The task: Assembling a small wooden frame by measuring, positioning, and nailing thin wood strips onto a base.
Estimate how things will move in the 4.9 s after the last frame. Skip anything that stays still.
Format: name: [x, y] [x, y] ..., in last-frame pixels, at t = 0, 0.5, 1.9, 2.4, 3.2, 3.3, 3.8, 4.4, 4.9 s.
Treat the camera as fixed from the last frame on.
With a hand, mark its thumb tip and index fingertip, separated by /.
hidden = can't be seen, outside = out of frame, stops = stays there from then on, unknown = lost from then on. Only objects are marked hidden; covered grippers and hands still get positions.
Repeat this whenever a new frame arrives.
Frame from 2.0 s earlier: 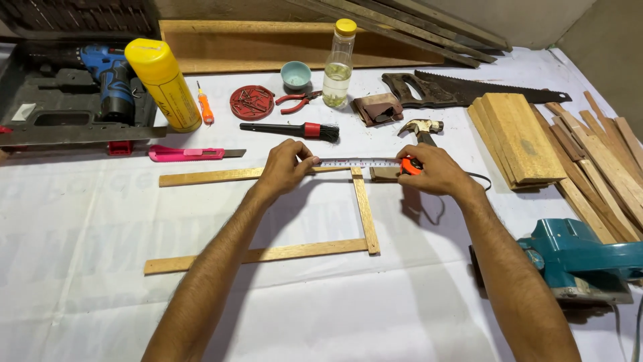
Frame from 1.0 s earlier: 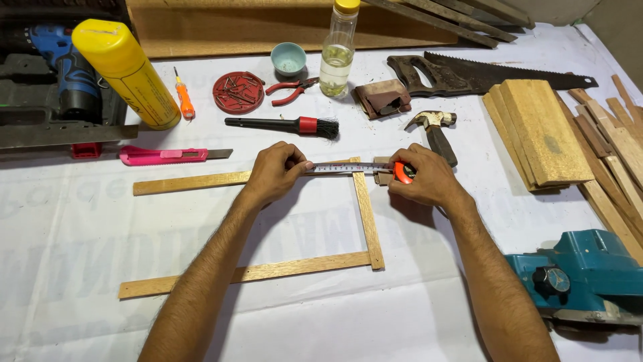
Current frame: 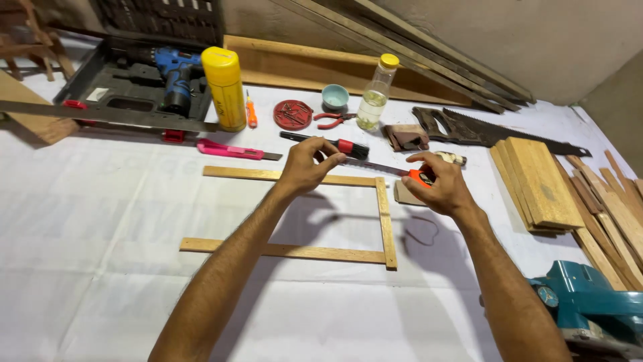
orange tape measure: [419, 179] [293, 205] [376, 134] [466, 153] [500, 185] [495, 171] stops
claw hammer: [449, 161] [449, 161] [449, 161] [449, 161] [449, 161] [450, 165] [443, 151] [425, 130] [377, 114]
left hand: [343, 157]/[336, 156] [294, 185]/[295, 184] [356, 149]/[353, 153] [413, 152]/[402, 153] [447, 192]/[431, 184] [441, 189]/[427, 181] [396, 170]/[383, 168] [354, 136]/[347, 135] [307, 103]/[304, 101]
right hand: [406, 180]/[411, 163] [283, 201]/[283, 165] [365, 168]/[364, 140] [449, 188]/[452, 162] [455, 188]/[464, 177] [444, 181]/[457, 178] [442, 150]/[442, 166] [421, 130]/[416, 142] [376, 117]/[370, 129]

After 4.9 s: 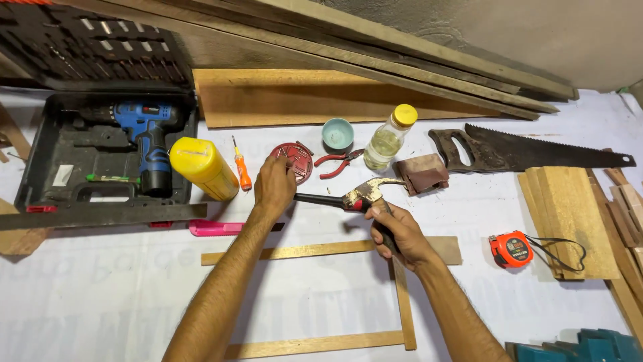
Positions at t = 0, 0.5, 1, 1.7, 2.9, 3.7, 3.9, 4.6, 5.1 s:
claw hammer: [377, 208] [366, 204] [384, 215] [474, 348] [471, 268] [461, 269] [461, 269] [467, 263] [434, 256]
small nail: hidden hidden [293, 158] [312, 218] [403, 243] stops
left hand: [292, 169]/[289, 165] [293, 168]/[286, 161] [294, 161]/[292, 152] [312, 220]/[310, 214] [401, 240]/[399, 238] stops
right hand: [376, 208]/[370, 219] [363, 210]/[357, 219] [382, 218]/[375, 225] [469, 331]/[451, 326] [462, 266]/[454, 264] [450, 272]/[446, 270] [450, 273]/[445, 270] [456, 267]/[455, 275] [428, 264]/[433, 262]

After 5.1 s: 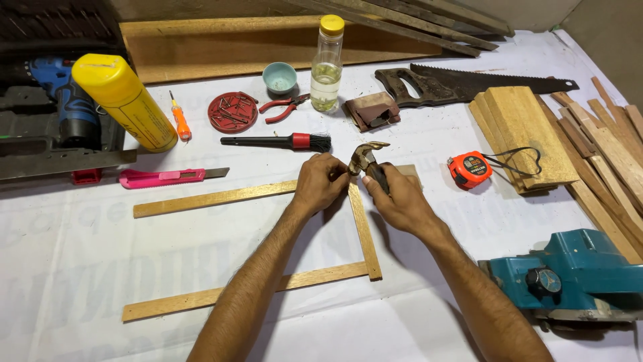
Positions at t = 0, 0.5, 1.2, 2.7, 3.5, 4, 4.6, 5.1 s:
claw hammer: [371, 168] [368, 170] [375, 165] [412, 161] [404, 185] stops
folded sandpaper sheet: [408, 177] [408, 177] [408, 177] [408, 177] [375, 192] [388, 237] [254, 324] [286, 290]
left hand: [348, 175]/[345, 173] [345, 175]/[344, 172] [348, 176]/[345, 175] [346, 176]/[343, 175] [326, 174]/[323, 174] [354, 188]/[342, 179] [284, 190]/[280, 190] [306, 207]/[311, 199]
right hand: [367, 179]/[375, 182] [367, 182]/[372, 183] [371, 178]/[379, 184] [397, 168]/[414, 164] [393, 189]/[385, 176] [414, 171]/[394, 161] [371, 192]/[337, 188] [351, 195]/[347, 184]

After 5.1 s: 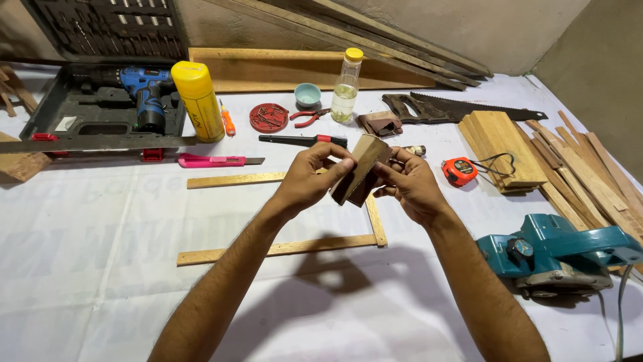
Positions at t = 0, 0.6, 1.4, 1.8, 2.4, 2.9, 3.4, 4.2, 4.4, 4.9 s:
folded sandpaper sheet: [361, 170] [387, 173] [380, 175] [376, 208] [368, 181] [366, 196] [369, 213] [362, 186] [364, 200] [364, 206]
short thin wood strip: [375, 216] [375, 216] [375, 216] [375, 216] [375, 216] [375, 216] [375, 216] [375, 216] [375, 216] [363, 192]
left hand: [350, 164]/[352, 162] [374, 185]/[365, 178] [368, 181]/[374, 167] [359, 225]/[364, 218] [348, 196]/[357, 190] [343, 208]/[356, 200] [343, 228]/[358, 216] [345, 199]/[355, 191] [344, 210]/[354, 205] [345, 221]/[355, 210]
right hand: [380, 164]/[375, 158] [395, 175]/[387, 158] [401, 186]/[387, 173] [384, 226]/[377, 212] [379, 203]/[373, 188] [377, 212]/[369, 195] [379, 230]/[372, 211] [377, 206]/[366, 186] [379, 218]/[369, 198] [379, 223]/[370, 205]

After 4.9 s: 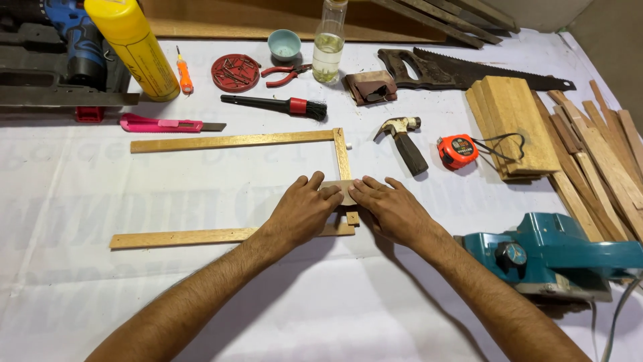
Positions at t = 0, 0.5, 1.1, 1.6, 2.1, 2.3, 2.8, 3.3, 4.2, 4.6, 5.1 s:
folded sandpaper sheet: [343, 192] [343, 181] [423, 195] [432, 205] stops
long thin wood strip: [235, 141] [235, 141] [235, 141] [235, 141] [235, 150] [236, 148] [231, 159] [231, 164] [229, 155] stops
short thin wood strip: [345, 174] [347, 164] [351, 175] [348, 153] [349, 168] [349, 172] [349, 187] [348, 196] [323, 159] stops
left hand: [323, 205]/[335, 193] [332, 198]/[335, 186] [408, 214]/[415, 209] [359, 178]/[356, 173] [277, 146]/[280, 139] [271, 148]/[280, 139] [270, 156]/[277, 151] [275, 163]/[279, 158] [138, 116]/[122, 86] [32, 55]/outside outside
right hand: [361, 212]/[353, 189] [366, 196]/[354, 180] [460, 215]/[441, 202] [389, 175]/[394, 162] [345, 169]/[360, 143] [347, 171]/[356, 147] [346, 187]/[354, 162] [345, 195]/[353, 171] [194, 116]/[195, 72] [97, 58]/outside outside

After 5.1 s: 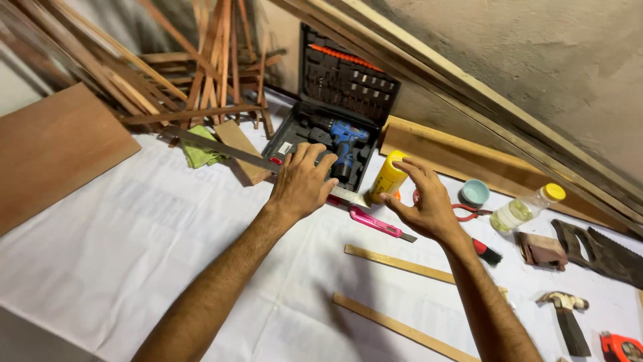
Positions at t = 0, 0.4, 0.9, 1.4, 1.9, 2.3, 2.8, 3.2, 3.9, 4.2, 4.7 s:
brown plywood board: [55, 153] [55, 153] [55, 153] [55, 153] outside outside [54, 189] [180, 200] [363, 276] [379, 288] [327, 284]
left hand: [335, 184]/[333, 157] [266, 199]/[250, 177] [96, 185]/[77, 160] outside outside [5, 158]/outside [59, 148]/[51, 143] [179, 160]/[168, 159] [289, 212]/[291, 217] [312, 234]/[307, 240] [254, 247]/[239, 257]
right hand: [383, 199]/[395, 164] [310, 202]/[310, 163] [141, 186]/[141, 146] [77, 205]/[75, 171] [35, 189]/[33, 149] [60, 162]/[66, 124] [148, 151]/[178, 145] [253, 179]/[262, 184] [456, 313]/[448, 326] [477, 310]/[471, 327] [415, 285]/[426, 276]

